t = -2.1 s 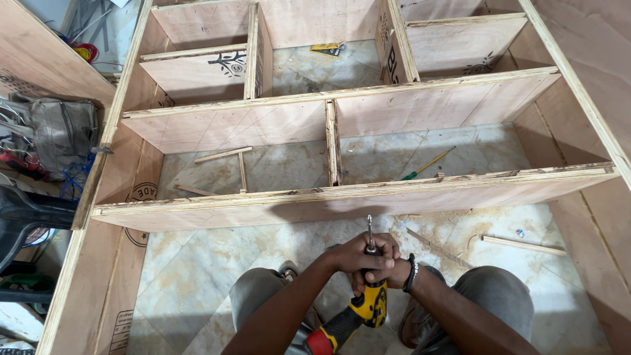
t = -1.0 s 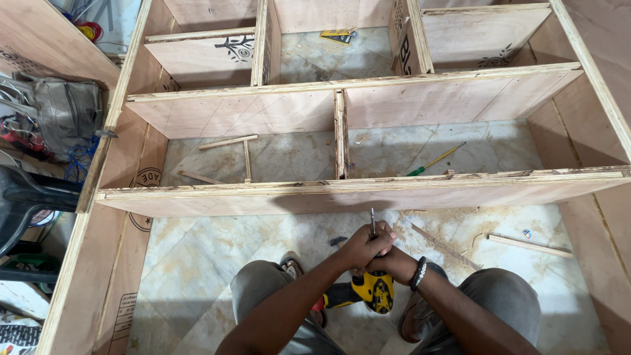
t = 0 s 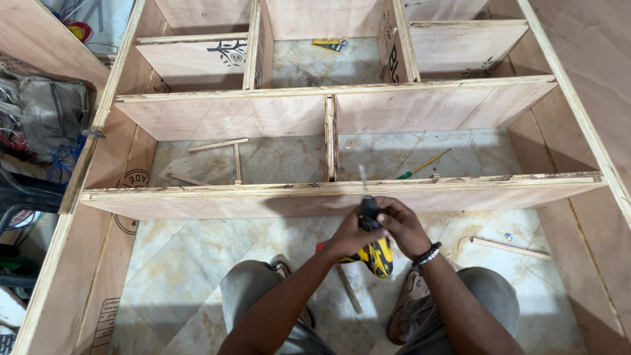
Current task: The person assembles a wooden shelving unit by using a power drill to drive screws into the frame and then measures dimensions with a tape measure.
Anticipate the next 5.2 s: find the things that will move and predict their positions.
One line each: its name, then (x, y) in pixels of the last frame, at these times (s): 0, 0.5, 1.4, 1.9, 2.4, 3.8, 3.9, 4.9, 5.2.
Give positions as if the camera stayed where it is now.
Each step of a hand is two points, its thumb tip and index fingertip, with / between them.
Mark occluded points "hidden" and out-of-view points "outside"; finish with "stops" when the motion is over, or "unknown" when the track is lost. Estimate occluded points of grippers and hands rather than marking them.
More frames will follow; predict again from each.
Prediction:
yellow and black cordless drill: (375, 251) (351, 220) (342, 235) (347, 230) (364, 214) (372, 212) (372, 214) (409, 195) (407, 196)
left hand: (384, 231)/(378, 214) (333, 192)/(345, 197) (331, 193)/(332, 198) (327, 192)/(330, 195) (328, 190)/(325, 187) (342, 194)/(338, 184) (343, 193)/(341, 187) (393, 259)/(389, 251) (393, 261)/(387, 256)
right hand: (380, 216)/(375, 204) (339, 247)/(342, 226) (340, 252)/(345, 206) (338, 245)/(347, 212) (355, 227)/(352, 216) (371, 215)/(358, 211) (372, 217)/(356, 215) (407, 203)/(394, 194) (405, 202)/(393, 194)

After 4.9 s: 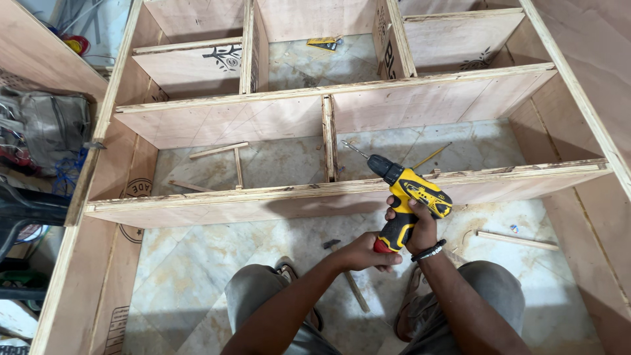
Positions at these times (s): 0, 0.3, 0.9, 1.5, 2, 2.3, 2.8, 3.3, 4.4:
yellow and black cordless drill: (411, 194) (409, 196) (410, 197) (415, 200) (417, 198) (422, 198) (433, 199) (439, 194) (414, 210)
left hand: (398, 260)/(394, 251) (398, 262)/(392, 257) (395, 265)/(389, 257) (395, 271)/(389, 260) (396, 264)/(389, 254) (406, 262)/(394, 248) (404, 253)/(393, 223) (411, 250)/(393, 227) (392, 250)/(396, 221)
right hand: (410, 202)/(396, 194) (408, 202)/(395, 194) (410, 203)/(395, 194) (422, 205)/(400, 198) (424, 201)/(402, 194) (431, 197)/(410, 192) (448, 194)/(429, 188) (443, 190)/(430, 185) (414, 205)/(407, 204)

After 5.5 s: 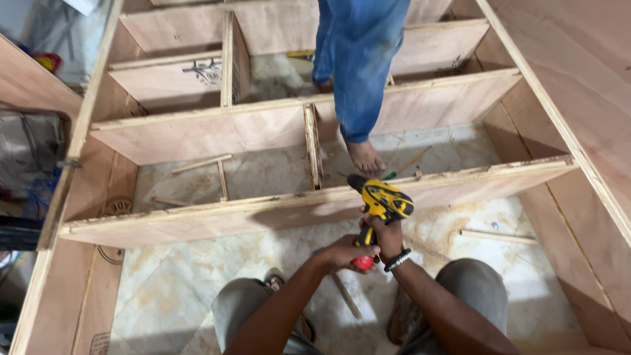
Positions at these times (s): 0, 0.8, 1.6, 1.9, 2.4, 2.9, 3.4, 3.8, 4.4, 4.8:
yellow and black cordless drill: (382, 201) (325, 174) (370, 208) (371, 210) (373, 209) (368, 205) (319, 242) (310, 236) (335, 246) (350, 255)
left hand: (376, 252)/(375, 251) (343, 230)/(341, 212) (370, 261)/(368, 254) (368, 265)/(366, 257) (371, 267)/(368, 259) (354, 248)/(348, 225) (312, 209)/(316, 214) (290, 209)/(292, 214) (337, 230)/(337, 228) (358, 223)/(335, 216)
right hand: (367, 216)/(367, 208) (354, 232)/(352, 203) (360, 222)/(353, 210) (359, 224)/(353, 214) (361, 225)/(355, 219) (354, 228)/(365, 205) (329, 255)/(322, 221) (334, 256)/(326, 223) (332, 267)/(331, 226) (347, 273)/(348, 249)

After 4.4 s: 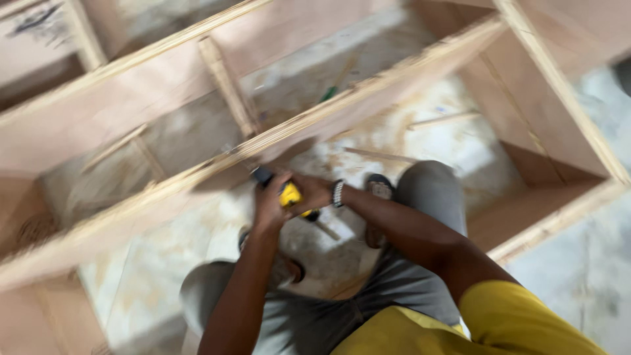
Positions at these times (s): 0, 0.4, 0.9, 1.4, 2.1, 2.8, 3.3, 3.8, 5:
yellow and black cordless drill: (287, 194) (307, 195) (360, 203) (342, 183) (329, 200) (351, 200) (350, 258) outside outside
left hand: (285, 176)/(284, 173) (304, 162)/(279, 161) (325, 183)/(301, 165) (328, 195)/(309, 178) (309, 167)/(283, 160) (322, 202)/(307, 199) (302, 230)/(308, 231) outside unknown
right hand: (290, 217)/(277, 174) (310, 212)/(305, 188) (329, 202)/(331, 180) (346, 199)/(351, 182) (318, 173)/(317, 161) (340, 196)/(356, 177) (329, 247)/(340, 236) outside outside

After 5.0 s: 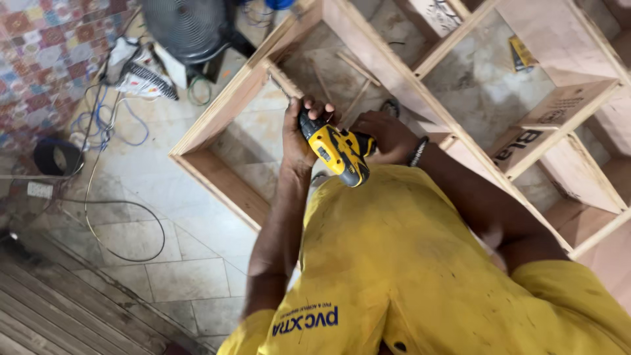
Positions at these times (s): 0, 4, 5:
left hand: (294, 101)/(309, 107) (367, 23)/(356, 29) (379, 68)/(372, 72)
right hand: (362, 158)/(354, 131) (385, 69)/(386, 68) (377, 69)/(384, 72)

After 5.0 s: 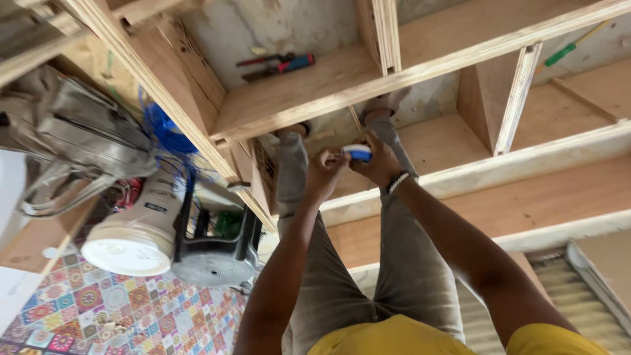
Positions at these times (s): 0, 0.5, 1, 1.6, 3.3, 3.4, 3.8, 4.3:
blue tape measure: (357, 153) (426, 152) (375, 103) (370, 83) (365, 109) (385, 123) (412, 103) (431, 140)
left hand: (346, 156)/(343, 153) (337, 90)/(335, 88) (384, 110)/(379, 95) (347, 77)/(342, 73) (368, 103)/(366, 102) (387, 114)/(387, 116) (410, 74)/(402, 76) (398, 42)/(400, 43)
right hand: (346, 162)/(353, 145) (405, 155)/(402, 146) (391, 93)/(383, 95) (557, 25)/(597, 13) unknown

